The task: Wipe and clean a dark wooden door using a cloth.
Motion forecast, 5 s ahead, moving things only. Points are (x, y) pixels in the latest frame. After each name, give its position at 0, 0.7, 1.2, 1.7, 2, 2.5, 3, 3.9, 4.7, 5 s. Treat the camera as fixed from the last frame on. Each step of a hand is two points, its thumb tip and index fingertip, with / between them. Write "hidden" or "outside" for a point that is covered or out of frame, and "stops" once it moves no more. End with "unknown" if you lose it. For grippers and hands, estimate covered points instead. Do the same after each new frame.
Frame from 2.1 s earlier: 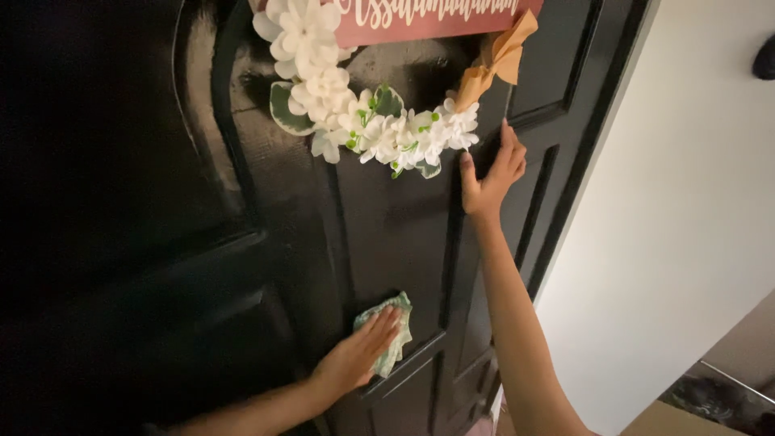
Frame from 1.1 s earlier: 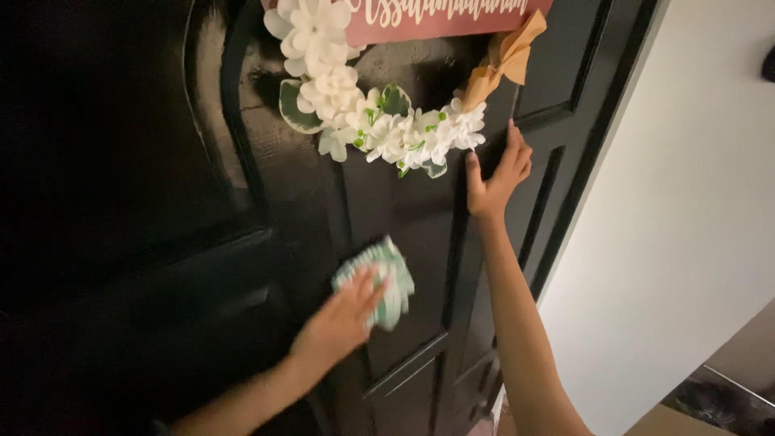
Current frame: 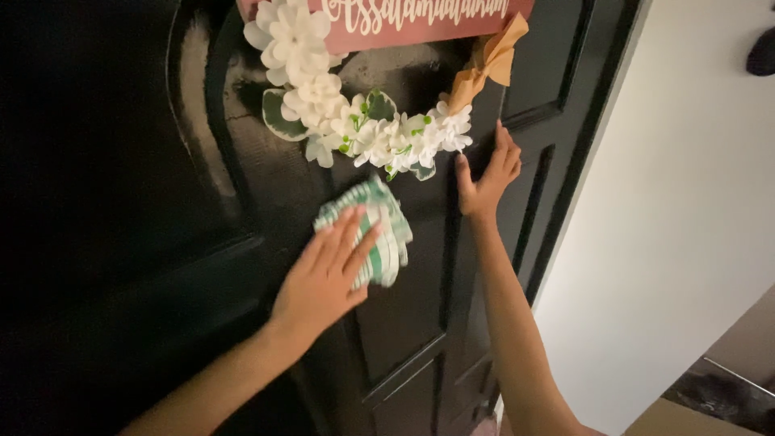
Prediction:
green and white checked cloth: (368, 230) (388, 281) (441, 226) (431, 277) (389, 210) (378, 289) (369, 240) (368, 227) (418, 244) (457, 232)
left hand: (368, 286)/(376, 223) (384, 327)/(396, 278) (435, 270)/(451, 219) (412, 303)/(432, 269) (393, 248)/(401, 187) (363, 342)/(383, 280) (364, 303)/(378, 235) (373, 280)/(373, 221) (412, 290)/(427, 238) (438, 268)/(463, 235)
right hand: (457, 157)/(500, 123) (457, 154)/(500, 123) (459, 158)/(499, 126) (460, 157)/(502, 125) (461, 156)/(503, 124) (461, 157)/(503, 125) (463, 159)/(504, 126) (464, 158)/(508, 125) (471, 165)/(514, 132) (475, 163)/(519, 130)

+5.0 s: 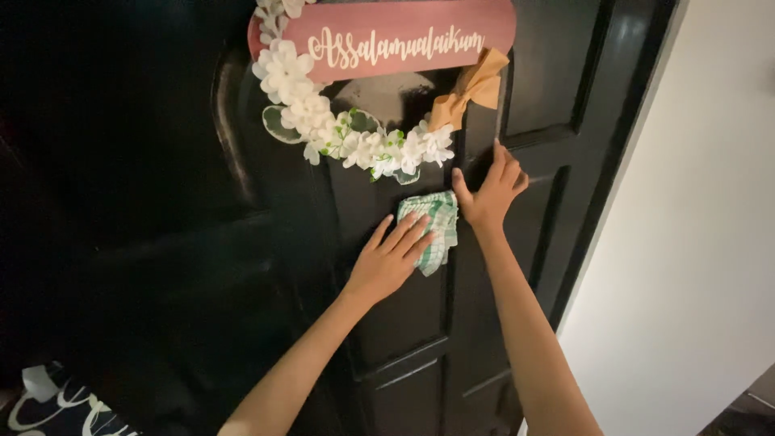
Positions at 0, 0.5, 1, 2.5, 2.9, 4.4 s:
green and white checked cloth: (429, 229) (413, 209) (475, 208) (531, 171) (358, 317) (425, 231)
left hand: (411, 260)/(431, 231) (398, 240)/(398, 230) (362, 295)/(363, 272) (287, 416)/(305, 398) (276, 432)/(288, 403) unknown
right hand: (456, 170)/(498, 142) (442, 198)/(458, 173) (457, 219)/(462, 195) (504, 196)/(517, 160) (362, 334)/(341, 332) (416, 256)/(404, 238)

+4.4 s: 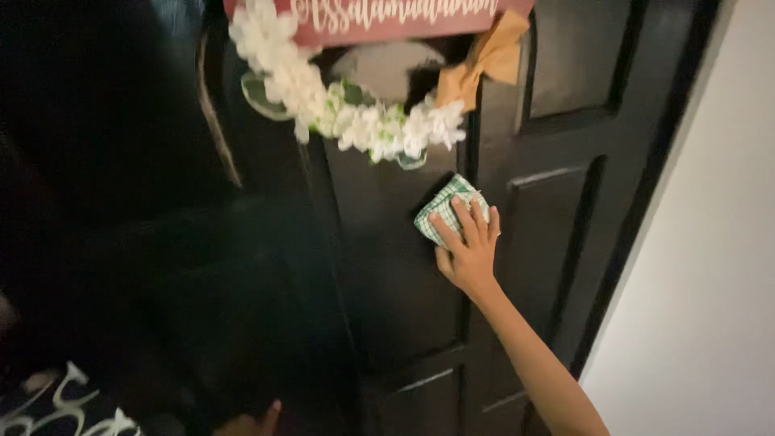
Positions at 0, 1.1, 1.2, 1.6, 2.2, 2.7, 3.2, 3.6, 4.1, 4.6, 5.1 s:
green and white checked cloth: (452, 212) (358, 323) (347, 369) (342, 252) (332, 411) (322, 270) (320, 417) (297, 337) (285, 352) (326, 430) (320, 338)
dark wooden panelled door: (394, 240) (433, 274) (440, 278) (426, 272) (423, 285) (399, 305) (391, 313) (384, 326) (383, 345) (412, 364) (397, 371)
right hand: (441, 239)/(429, 219) (356, 357)/(337, 351) (352, 394)/(335, 394) (335, 287)/(312, 276) (337, 435)/outside (309, 303)/(288, 292) outside (294, 369)/(270, 357) (270, 386)/(247, 376) outside (323, 363)/(305, 363)

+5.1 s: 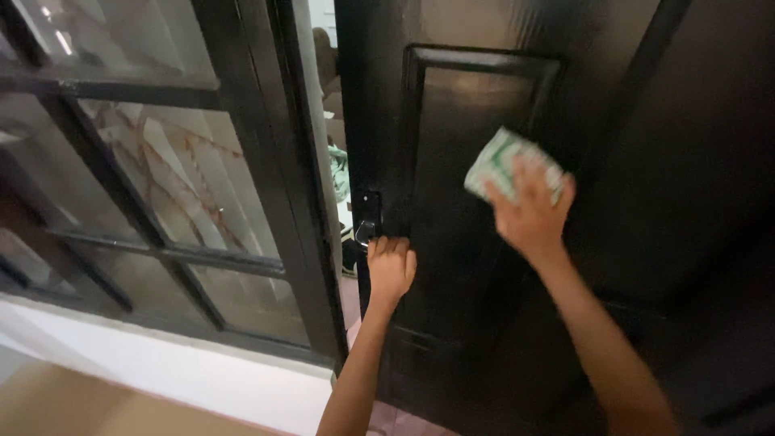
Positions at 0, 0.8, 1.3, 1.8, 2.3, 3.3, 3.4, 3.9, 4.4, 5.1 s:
green and white checked cloth: (513, 171) (534, 175) (463, 300) (512, 204) (442, 277) (485, 88) (474, 127) (448, 283) (598, 121) (542, 143)
dark wooden panelled door: (587, 206) (580, 224) (573, 217) (556, 234) (534, 242) (519, 227) (523, 229) (540, 237) (542, 248) (521, 231)
left hand: (412, 250)/(407, 246) (401, 262)/(398, 258) (411, 263)/(407, 260) (411, 266)/(407, 264) (402, 272)/(396, 268) (394, 274)/(389, 273) (396, 274)/(391, 272) (398, 273)/(394, 267) (399, 277)/(396, 272) (394, 274)/(391, 272)
right hand: (500, 195)/(488, 180) (516, 204)/(493, 185) (462, 321)/(447, 304) (497, 232)/(494, 207) (430, 296)/(423, 283) (475, 120)/(442, 101) (448, 154)/(427, 139) (446, 300)/(424, 292) (562, 167)/(564, 124) (515, 184)/(504, 156)

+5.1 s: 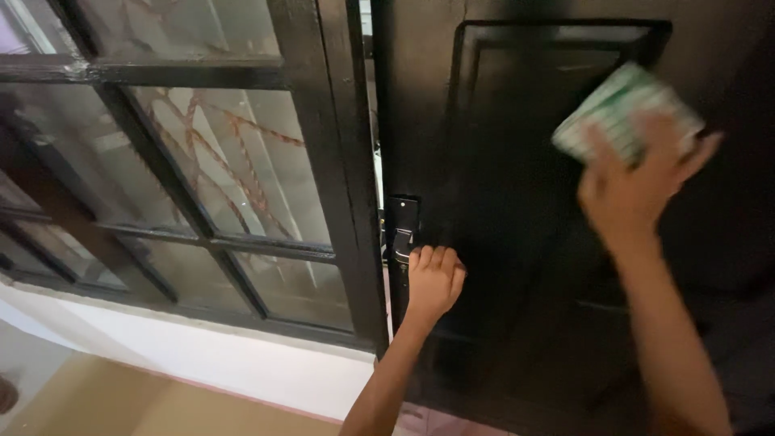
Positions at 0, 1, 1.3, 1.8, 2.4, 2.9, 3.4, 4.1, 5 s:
green and white checked cloth: (626, 117) (761, 51) (624, 187) (674, 248) (625, 316) outside outside (639, 187) (552, 221)
dark wooden panelled door: (599, 212) (619, 226) (641, 228) (675, 245) (709, 238) (714, 233) (725, 225) (725, 236) (684, 240)
left hand: (459, 263)/(455, 261) (459, 270)/(455, 268) (462, 271)/(458, 268) (464, 275)/(460, 273) (471, 275)/(466, 274) (472, 261)/(464, 263) (479, 258)/(469, 255) (492, 273)/(483, 272) (492, 273)/(483, 277)
right hand: (592, 164)/(583, 135) (690, 102)/(699, 54) (588, 215)/(593, 193) (640, 273)/(646, 242) (625, 338)/(599, 329) outside (753, 309)/(766, 291) (613, 229)/(616, 206) (535, 250)/(533, 232)

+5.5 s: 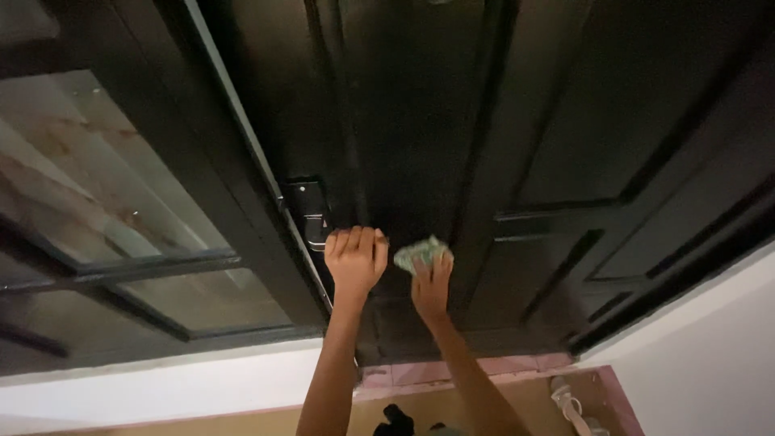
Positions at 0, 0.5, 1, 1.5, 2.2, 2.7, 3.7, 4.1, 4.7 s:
green and white checked cloth: (423, 256) (435, 180) (396, 254) (405, 199) (304, 205) (242, 155) (274, 76) (251, 16) (244, 127)
dark wooden panelled door: (533, 163) (525, 159) (534, 161) (534, 162) (490, 160) (479, 166) (478, 153) (480, 150) (472, 148)
left hand: (377, 230)/(371, 235) (374, 223)/(368, 233) (370, 230)/(363, 237) (374, 232)/(368, 238) (319, 226)/(300, 219) (284, 196)/(247, 199) (270, 95)/(290, 59) (253, 56)/(270, 6) (227, 165)/(274, 140)
right hand: (417, 268)/(416, 256) (422, 208)/(427, 187) (382, 277)/(376, 260) (404, 231)/(395, 215) (348, 212)/(336, 212) (314, 259)/(343, 249) (321, 249)/(331, 245) (318, 248)/(329, 243) (317, 247)/(326, 239)

